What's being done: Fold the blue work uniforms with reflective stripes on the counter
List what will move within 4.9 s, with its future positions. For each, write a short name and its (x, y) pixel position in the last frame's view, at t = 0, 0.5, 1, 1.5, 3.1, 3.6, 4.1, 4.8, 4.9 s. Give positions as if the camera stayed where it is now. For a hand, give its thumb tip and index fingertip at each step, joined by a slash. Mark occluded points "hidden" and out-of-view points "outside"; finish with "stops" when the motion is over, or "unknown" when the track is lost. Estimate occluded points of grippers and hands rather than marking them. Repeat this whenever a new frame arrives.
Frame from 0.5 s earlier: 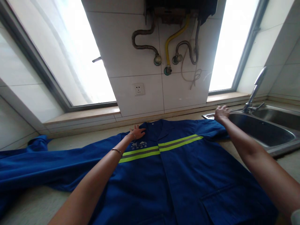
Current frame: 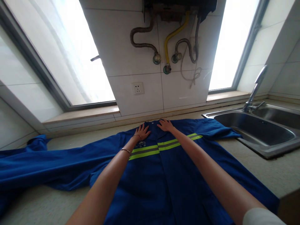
blue work jacket with reflective stripes: (163, 171) (164, 172) (167, 179) stops
left hand: (150, 132)/(148, 126) (154, 132)/(152, 128) (189, 177)/(189, 158) (159, 160)/(160, 149) (119, 224)/(123, 218) unknown
right hand: (157, 126)/(158, 122) (157, 134)/(159, 128) (190, 130)/(189, 123) (188, 136)/(184, 128) (137, 167)/(138, 164) (161, 142)/(160, 135) (162, 138)/(161, 131) (186, 184)/(175, 168) (184, 148)/(179, 137)

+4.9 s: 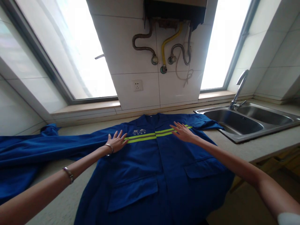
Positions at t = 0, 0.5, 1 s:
left hand: (128, 140)/(127, 134) (141, 127)/(137, 123) (143, 125)/(140, 121)
right hand: (173, 133)/(170, 126) (170, 122)/(172, 118) (171, 120)/(173, 117)

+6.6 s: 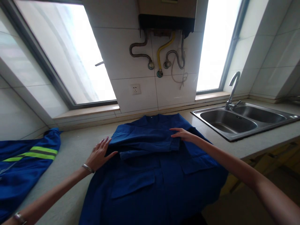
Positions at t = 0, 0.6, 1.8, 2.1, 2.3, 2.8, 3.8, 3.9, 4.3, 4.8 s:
left hand: (115, 152)/(111, 139) (105, 157)/(117, 145) (111, 155)/(125, 142) (111, 153)/(124, 140) (106, 156)/(120, 141) unknown
right hand: (173, 137)/(170, 130) (180, 137)/(181, 130) (179, 143)/(184, 145) (180, 133)/(184, 134) (183, 128)/(184, 128) (185, 145)/(190, 145) (169, 141)/(171, 132) (169, 140)/(171, 132) (174, 129)/(176, 129) (176, 133)/(176, 133)

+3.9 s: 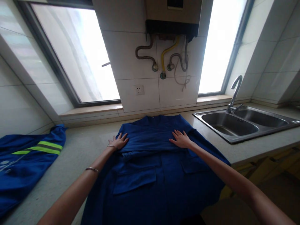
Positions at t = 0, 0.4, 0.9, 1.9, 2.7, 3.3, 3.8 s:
left hand: (128, 138)/(126, 134) (153, 143)/(153, 136) (142, 136)/(140, 132) (139, 131)/(138, 127) (139, 130)/(135, 127) (139, 130)/(136, 127) (146, 139)/(146, 134)
right hand: (171, 139)/(173, 133) (175, 129)/(178, 129) (177, 134)/(177, 133) (139, 124)/(140, 122) (169, 123)/(172, 118) (174, 126)/(175, 121) (176, 142)/(173, 134)

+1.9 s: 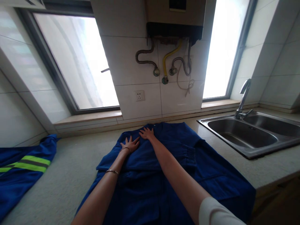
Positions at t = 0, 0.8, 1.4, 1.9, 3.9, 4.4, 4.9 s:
blue work jacket with reflective stripes: (162, 174) (162, 174) (162, 174) (162, 174) (160, 177) (158, 171) (153, 154)
left hand: (139, 141)/(138, 137) (139, 141)/(135, 137) (139, 141)/(136, 137) (147, 153)/(147, 145) unknown
right hand: (139, 133)/(140, 130) (173, 132)/(176, 126) (179, 136)/(180, 130) (183, 158)/(179, 147) (270, 214)/(257, 200) unknown

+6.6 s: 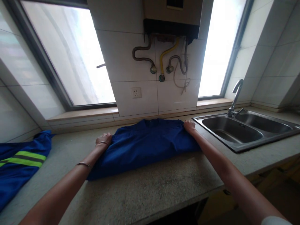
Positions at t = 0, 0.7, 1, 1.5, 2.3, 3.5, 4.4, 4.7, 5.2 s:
blue work jacket with reflective stripes: (150, 145) (151, 145) (150, 146) (151, 143) (150, 147) (150, 147) (151, 145) (153, 152) (155, 155)
left hand: (111, 137)/(111, 137) (118, 151)/(121, 145) (94, 161)/(84, 172) (90, 165)/(92, 164) (82, 176)/(80, 176) (110, 141)/(107, 147) (137, 142)/(137, 137) (139, 149)/(138, 142) (141, 152)/(139, 144)
right hand: (183, 123)/(185, 122) (184, 138)/(182, 133) (204, 139)/(206, 143) (205, 137)/(204, 141) (206, 140)/(209, 145) (187, 129)/(189, 129) (174, 135)/(174, 130) (178, 139)/(178, 133) (177, 139)/(178, 132)

